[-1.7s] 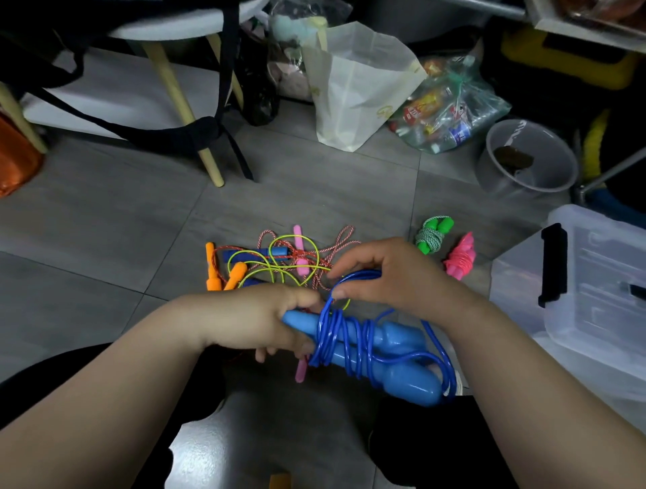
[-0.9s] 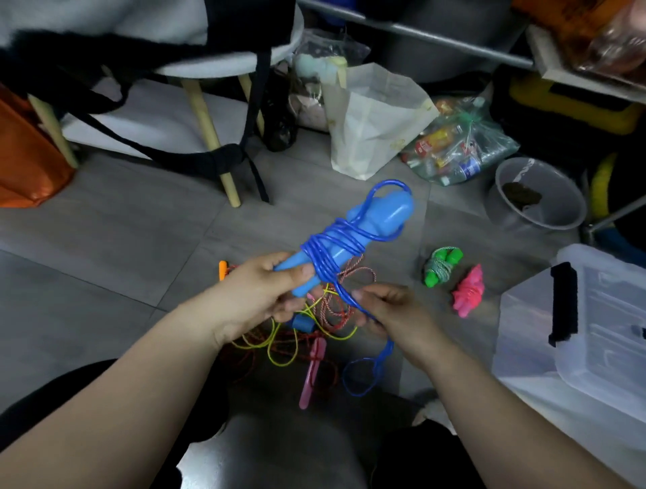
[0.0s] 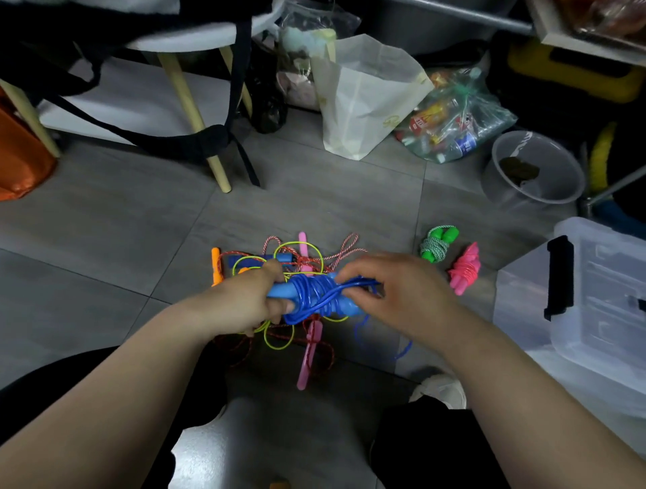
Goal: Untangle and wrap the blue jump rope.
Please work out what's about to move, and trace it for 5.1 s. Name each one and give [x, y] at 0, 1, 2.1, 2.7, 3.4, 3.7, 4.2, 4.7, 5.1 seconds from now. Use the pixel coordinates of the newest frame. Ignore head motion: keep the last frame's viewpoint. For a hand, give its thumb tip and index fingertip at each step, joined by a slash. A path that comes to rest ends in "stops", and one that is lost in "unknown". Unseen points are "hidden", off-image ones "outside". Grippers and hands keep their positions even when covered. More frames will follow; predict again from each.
light blue jump rope: [315, 296] [353, 327] [316, 303] [349, 256] [291, 248] [315, 310] [340, 253] [297, 207] [331, 231]
left hand: [293, 301]/[284, 289] [312, 329]/[304, 311] [293, 297]/[291, 287] [302, 266]/[314, 261] [270, 249]/[263, 243] [289, 300]/[288, 292] [286, 267]/[299, 257] [268, 221]/[267, 224] [301, 247]/[294, 240]
right hand: [341, 293]/[332, 282] [352, 266]/[350, 262] [355, 271]/[346, 260] [370, 273]/[358, 266] [347, 264]/[331, 253] [349, 271]/[337, 262] [364, 259]/[373, 266] [329, 258]/[322, 248] [356, 230]/[346, 230]

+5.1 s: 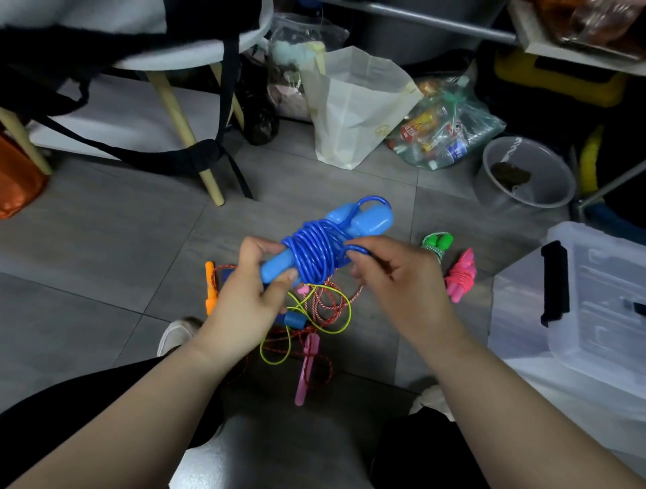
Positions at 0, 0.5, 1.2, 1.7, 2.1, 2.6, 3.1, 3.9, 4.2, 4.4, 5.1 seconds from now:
light blue jump rope: [320, 248] [328, 254] [339, 294] [328, 277] [307, 253] [303, 257] [314, 261] [321, 264] [326, 261] [323, 261] [311, 250]
left hand: [291, 264]/[283, 259] [313, 293]/[302, 267] [328, 287]/[359, 326] [352, 304]/[343, 275] [327, 275]/[309, 239] [320, 277]/[302, 237] [326, 284]/[308, 231] [328, 292]/[317, 232] [336, 290]/[324, 233] [333, 288]/[322, 232] [316, 281]/[303, 229]
right hand: [345, 247]/[336, 246] [350, 245]/[339, 235] [331, 256]/[318, 256] [348, 256]/[347, 216] [328, 254]/[322, 246] [320, 259]/[316, 254] [325, 254]/[332, 239] [333, 266]/[345, 261] [340, 258]/[358, 262] [338, 259]/[356, 275] [317, 259]/[327, 259]

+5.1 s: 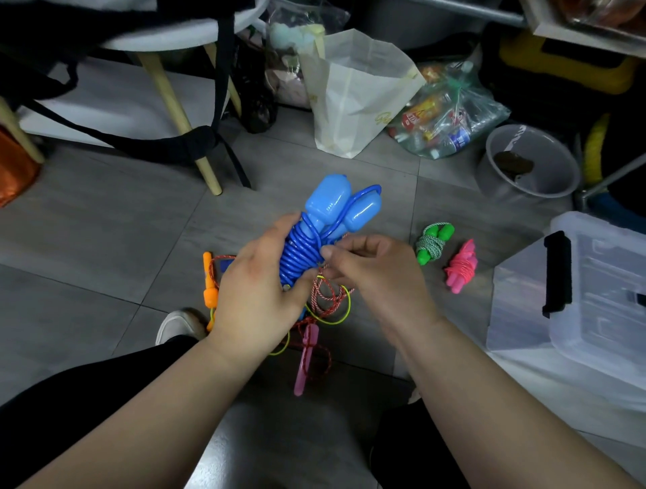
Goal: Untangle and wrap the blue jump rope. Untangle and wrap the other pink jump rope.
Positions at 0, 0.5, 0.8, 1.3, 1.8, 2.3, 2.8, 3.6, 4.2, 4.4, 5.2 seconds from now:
light blue jump rope: [310, 239] [314, 231] [310, 239] [318, 241] [314, 235] [309, 239] [359, 245] [452, 267] [447, 250] [444, 255] [441, 254]
left hand: [315, 271]/[302, 217] [322, 262]/[308, 214] [326, 266]/[307, 218] [326, 260]/[329, 240] [321, 257]/[329, 224] [314, 257]/[303, 219] [371, 297]/[360, 228] [435, 274]/[429, 262] [436, 256]/[424, 257] [418, 256]/[412, 248] [382, 263]/[378, 272]
right hand: [316, 248]/[327, 248] [361, 227]/[384, 236] [368, 215]/[382, 229] [364, 207]/[366, 205] [381, 223]/[369, 218] [361, 218]/[353, 219] [350, 247]/[348, 231] [449, 267]/[446, 266] [444, 245]/[450, 254] [440, 251]/[452, 256] [446, 259]/[443, 251]

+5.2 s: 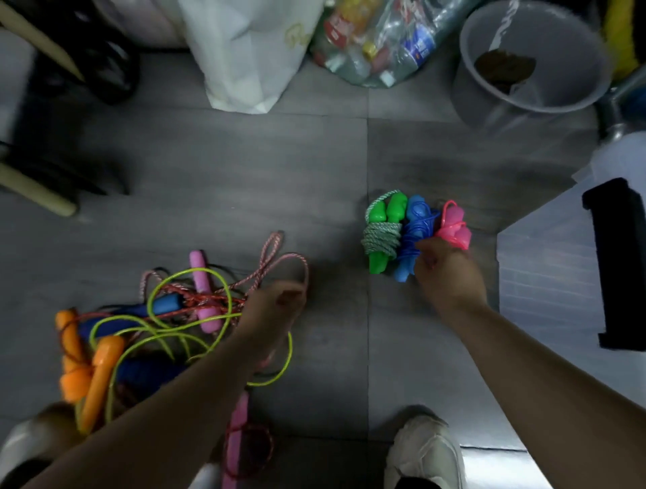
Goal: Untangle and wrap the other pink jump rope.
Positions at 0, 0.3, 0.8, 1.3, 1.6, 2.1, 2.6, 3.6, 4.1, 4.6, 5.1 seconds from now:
pink jump rope with striped cord: [227, 302] [227, 302] [240, 341] [239, 343] [210, 360] [138, 472] outside outside [15, 397] [24, 331] outside
dark blue jump rope with red cord: [151, 343] [151, 343] [151, 343] [187, 354] [175, 360] [227, 393] [288, 450] stops
left hand: [313, 289]/[312, 302] [155, 372]/[167, 370] [164, 429]/[148, 396] [154, 423]/[145, 397] [133, 416]/[164, 433] unknown
right hand: [419, 257]/[414, 240] [284, 331]/[277, 317] [204, 427]/[233, 412] [203, 430]/[218, 390] outside/[130, 429] unknown

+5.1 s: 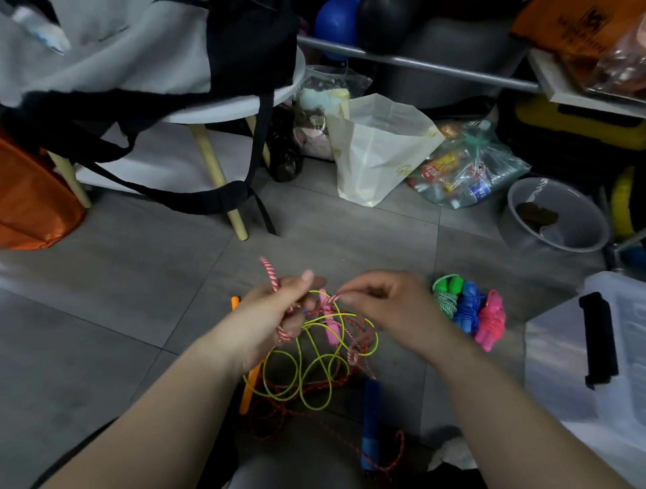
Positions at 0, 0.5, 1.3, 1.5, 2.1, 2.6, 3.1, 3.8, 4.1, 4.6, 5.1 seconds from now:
pink jump rope with striped cord: [318, 302] [321, 313] [321, 300] [323, 302] [281, 297] [311, 324] [290, 282] [306, 300] [293, 282] [306, 305] [312, 327]
left hand: [312, 274]/[325, 291] [324, 291]/[337, 321] [314, 272]/[331, 279] [338, 304]/[347, 315] [174, 289]/[181, 311] [312, 354]/[326, 310] [163, 292]/[166, 281] [262, 283]/[265, 283] [159, 279]/[163, 270] [272, 300]/[283, 307] [327, 336]/[337, 297]
right hand: [334, 294]/[333, 296] [334, 299]/[345, 297] [338, 284]/[343, 288] [344, 281]/[353, 278] [375, 284]/[372, 290] [311, 314]/[313, 322] [421, 284]/[417, 292] [345, 317]/[341, 323] [411, 283]/[408, 283] [333, 318]/[330, 322] [317, 324]/[312, 327]

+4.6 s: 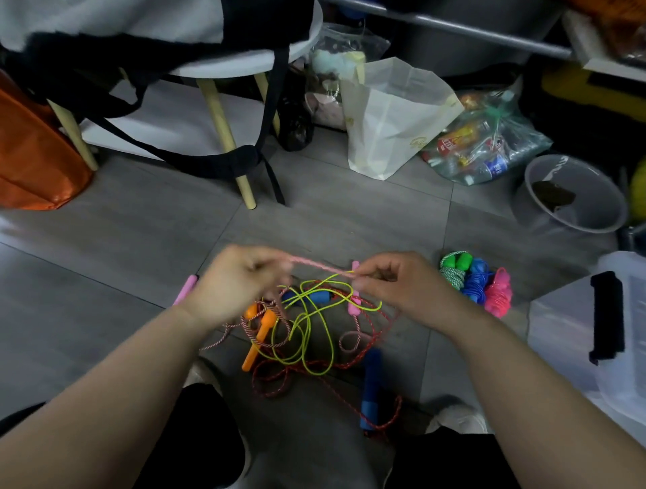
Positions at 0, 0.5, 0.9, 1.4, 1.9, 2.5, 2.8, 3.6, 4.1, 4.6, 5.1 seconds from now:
pink jump rope with striped cord: [321, 266] [327, 287] [303, 234] [362, 250] [365, 273] [269, 294] [283, 289] [268, 307] [229, 293] [321, 314] [414, 303]
left hand: [287, 261]/[298, 267] [341, 296]/[352, 259] [202, 205]/[220, 219] [301, 275]/[320, 265] [348, 308]/[354, 317] [284, 249]/[286, 243] [229, 242]/[231, 248] [155, 322]/[154, 336] [164, 288]/[170, 306] [231, 208]/[252, 215] [425, 279]/[435, 285]
right hand: [348, 280]/[344, 284] [332, 285]/[327, 288] [403, 265]/[399, 269] [380, 251]/[372, 258] [397, 216]/[390, 213] [258, 322]/[252, 315] [273, 292]/[267, 284] unknown

